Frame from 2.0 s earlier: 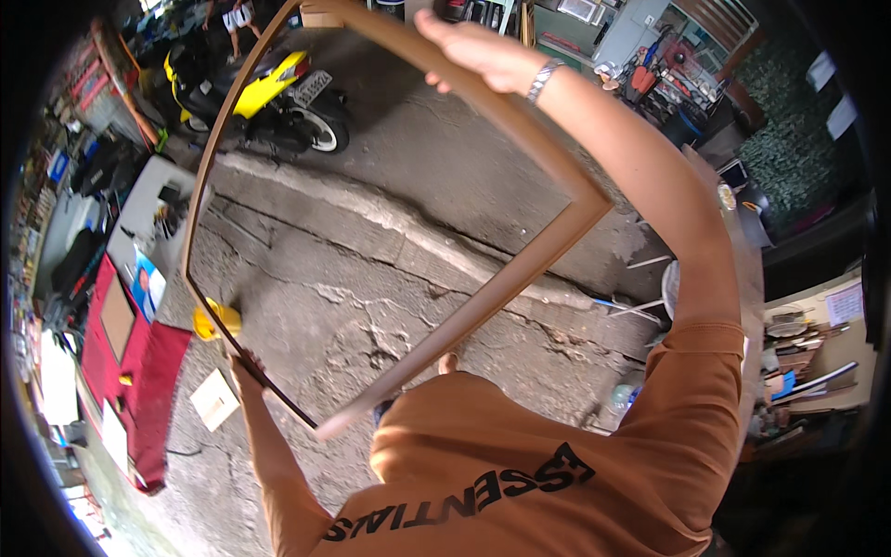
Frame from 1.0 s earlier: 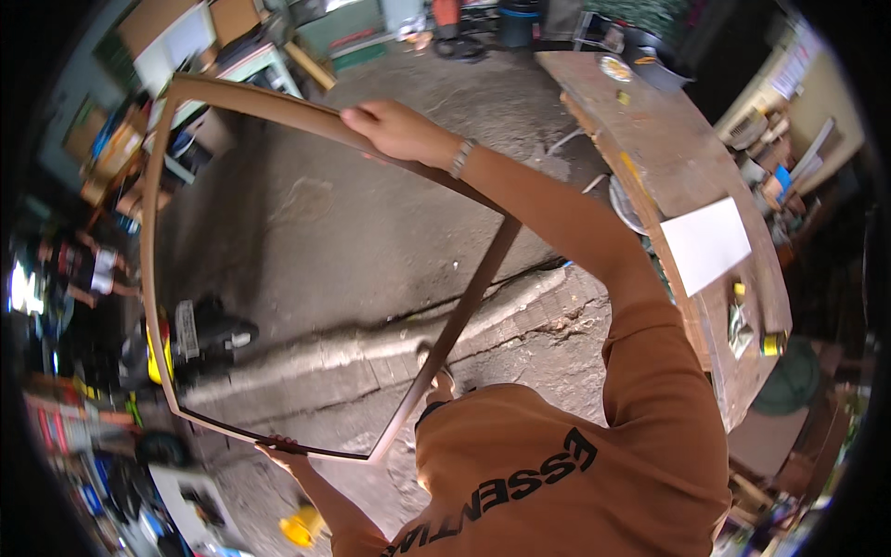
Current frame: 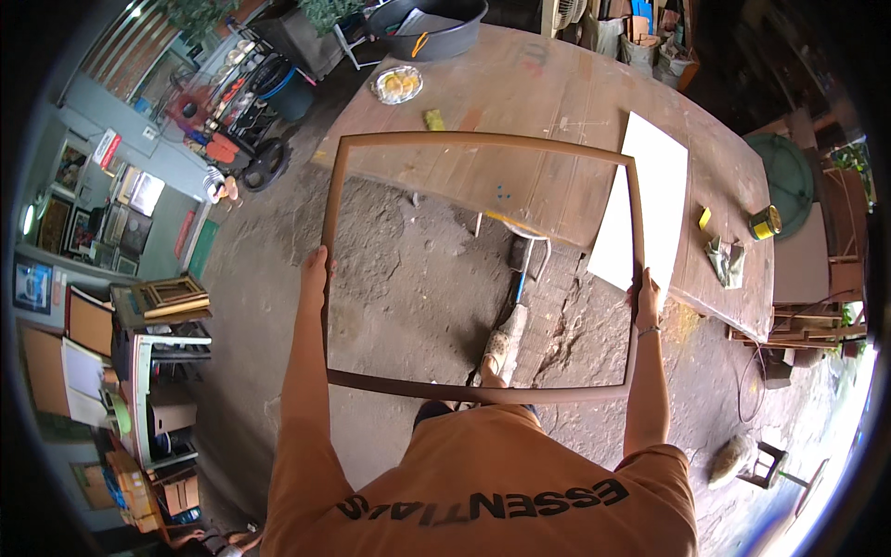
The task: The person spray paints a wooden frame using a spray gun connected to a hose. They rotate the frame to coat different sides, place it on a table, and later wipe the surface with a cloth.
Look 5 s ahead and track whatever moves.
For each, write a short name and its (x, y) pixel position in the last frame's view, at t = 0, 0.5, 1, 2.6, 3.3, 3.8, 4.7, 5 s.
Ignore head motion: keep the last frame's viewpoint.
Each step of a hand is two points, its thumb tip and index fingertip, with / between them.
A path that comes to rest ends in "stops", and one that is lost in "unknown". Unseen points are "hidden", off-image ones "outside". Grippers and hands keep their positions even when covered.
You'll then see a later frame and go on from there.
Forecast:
brown wooden frame: (483, 265) (535, 205) (544, 199) (543, 208) stops
left hand: (324, 247)/(331, 256) (420, 139)/(425, 148) (429, 114)/(430, 119) (394, 231)/(415, 215) (405, 213)/(429, 196) (351, 231)/(345, 235) (383, 289)/(382, 293) (373, 274)/(369, 278)
right hand: (648, 266)/(634, 280) (671, 247)/(659, 270) (659, 293)/(661, 307) (423, 370)/(420, 373) (364, 365)/(358, 364) (402, 384)/(397, 381) (373, 400)/(366, 404) (419, 384)/(412, 388)

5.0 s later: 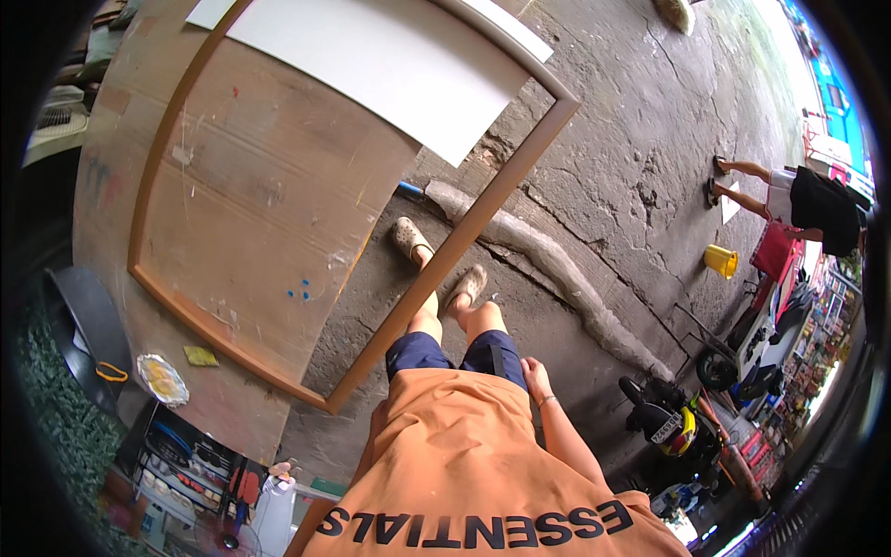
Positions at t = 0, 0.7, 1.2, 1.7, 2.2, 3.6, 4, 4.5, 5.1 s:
brown wooden frame: (334, 174) (348, 158) (362, 115) (320, 131) (260, 161) (448, 29) (658, 56) (731, 41) (775, 21)
left hand: (394, 398)/(395, 395) (318, 411)/(329, 399) (296, 414)/(311, 406) (291, 424)/(313, 412) (269, 481)/(289, 468) (269, 556)/(312, 523) (813, 253)/(753, 279) outside/(725, 4) unknown
right hand: (521, 359)/(521, 363) (512, 232)/(505, 225) (522, 169)/(512, 173) (544, 66)/(537, 94) (559, 80)/(551, 113) (656, 159)/(635, 172) (699, 200)/(683, 205) (760, 194)/(746, 192) (811, 158)/(800, 148)

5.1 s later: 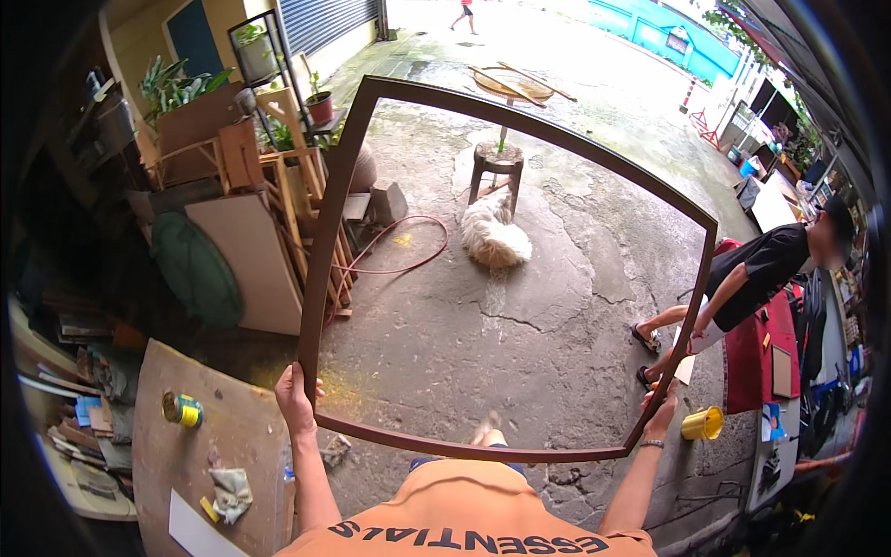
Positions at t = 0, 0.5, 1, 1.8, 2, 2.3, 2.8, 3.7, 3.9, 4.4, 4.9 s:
brown wooden frame: (501, 276) (513, 183) (523, 115) (504, 115) (505, 118) (499, 133) (507, 120) (518, 111) stops
left hand: (294, 362)/(312, 374) (383, 212)/(396, 224) (449, 131)/(459, 142) (476, 107)/(483, 118) (475, 107)/(483, 118) (466, 126)/(474, 132) (541, 230)/(549, 230) (483, 189)/(488, 194) (471, 185)/(475, 189) (399, 175)/(395, 180) (295, 127)/(281, 131)
right hand: (681, 380)/(658, 386) (661, 187)/(649, 201) (617, 81)/(617, 95) (570, 80)/(572, 90) (568, 82)/(571, 92) (568, 83)/(570, 94) (560, 78)/(560, 79) (525, 131)/(518, 130) (510, 138)/(505, 137) (482, 139)/(478, 139) (479, 141)/(478, 142)

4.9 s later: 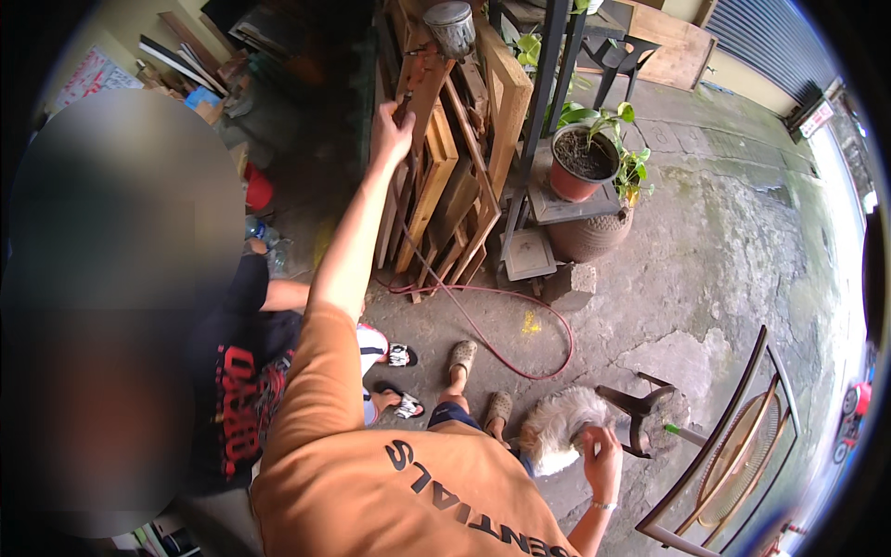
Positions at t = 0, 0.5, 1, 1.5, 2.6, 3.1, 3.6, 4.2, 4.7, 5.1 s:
spray gun with metal cup: (434, 50) (420, 52) (409, 114) outside hidden hidden hidden hidden hidden (822, 463)
red air hose: (501, 359) (501, 359) (483, 350) (614, 500) outside outside outside outside outside outside
left hand: (413, 111)/(395, 102) (419, 80)/(416, 78) (408, 158)/(412, 155) (544, 499)/(542, 456) (474, 521)/(465, 519) (414, 543)/(419, 537) outside/(396, 555) outside/(382, 547) outside outside
right hand: (587, 435)/(590, 432) (543, 421)/(548, 416) (550, 386)/(570, 364) (531, 550)/(609, 488) unknown

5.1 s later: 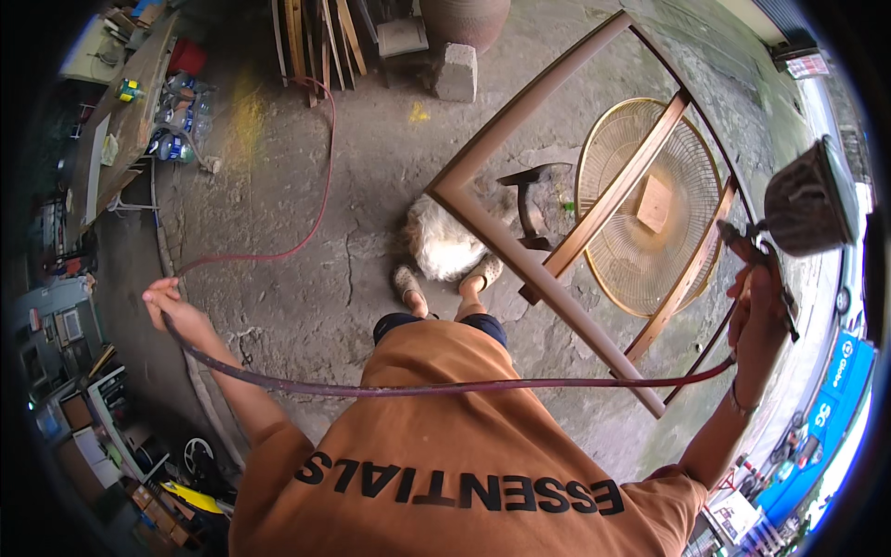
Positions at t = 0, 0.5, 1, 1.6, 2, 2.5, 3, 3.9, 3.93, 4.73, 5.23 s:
spray gun with metal cup: (782, 230) (787, 110) (817, 101) (821, 123) (806, 127) (827, 117) hidden (832, 125) (832, 128) (798, 372) (831, 334)
red air hose: (327, 390) (444, 331) (492, 253) (476, 257) (419, 336) (420, 253) (427, 247) (437, 359) (427, 392) (283, 506) (268, 491)
left hand: (145, 292)/(170, 288) (143, 327)/(169, 316) (147, 331)/(169, 317) (142, 330)/(164, 316) (140, 332)/(163, 319) (144, 337)/(168, 324) (139, 339)/(163, 325) (151, 349)/(177, 336) (147, 350)/(173, 336) (144, 379)/(164, 364) (147, 396)/(166, 381)
right hand: (759, 265)/(744, 257) (767, 123)/(751, 119) (799, 97)/(784, 89) (799, 117)/(787, 111) (794, 136)/(777, 130) (806, 109)/(795, 102) unknown

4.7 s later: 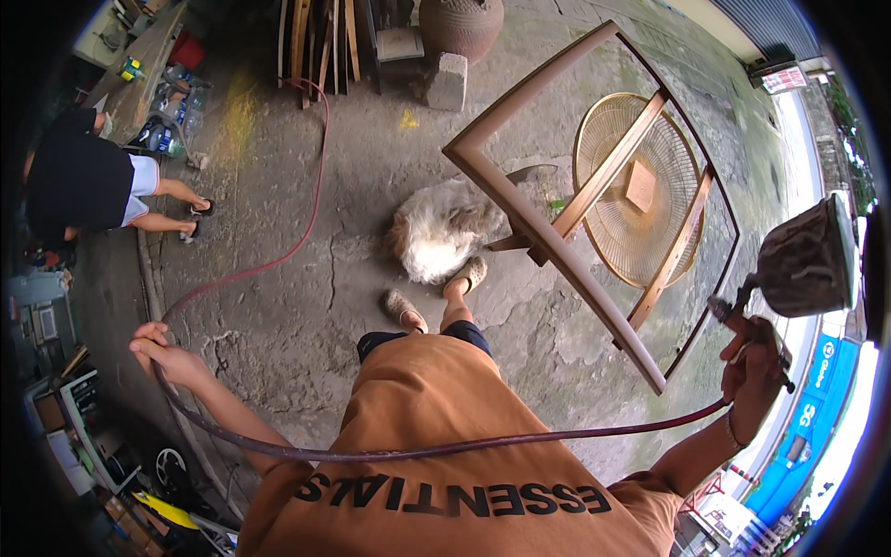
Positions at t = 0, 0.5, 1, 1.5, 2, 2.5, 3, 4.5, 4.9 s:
spray gun with metal cup: (782, 290) (803, 259) (728, 290) (798, 256) (795, 275) (677, 460) (589, 508) (682, 474) (808, 263)
red air hose: (327, 457) (307, 440) (308, 436) (350, 322) (369, 254) (325, 188) (308, 201) (421, 3) outside
left hand: (133, 343)/(156, 330) (133, 365)/(155, 352) (140, 353)/(160, 342) (176, 341)/(193, 345) (274, 272)/(270, 287) (290, 157)/(279, 167) (291, 148)/(280, 157) outside/(406, 6) outside
right hand: (764, 343)/(746, 314) (777, 273)/(759, 269) (686, 382)/(689, 326) (783, 263)/(767, 269) (782, 282)/(766, 284) (662, 463)/(650, 449) (568, 505)/(567, 489) (680, 459)/(667, 465) (824, 237)/(800, 286)

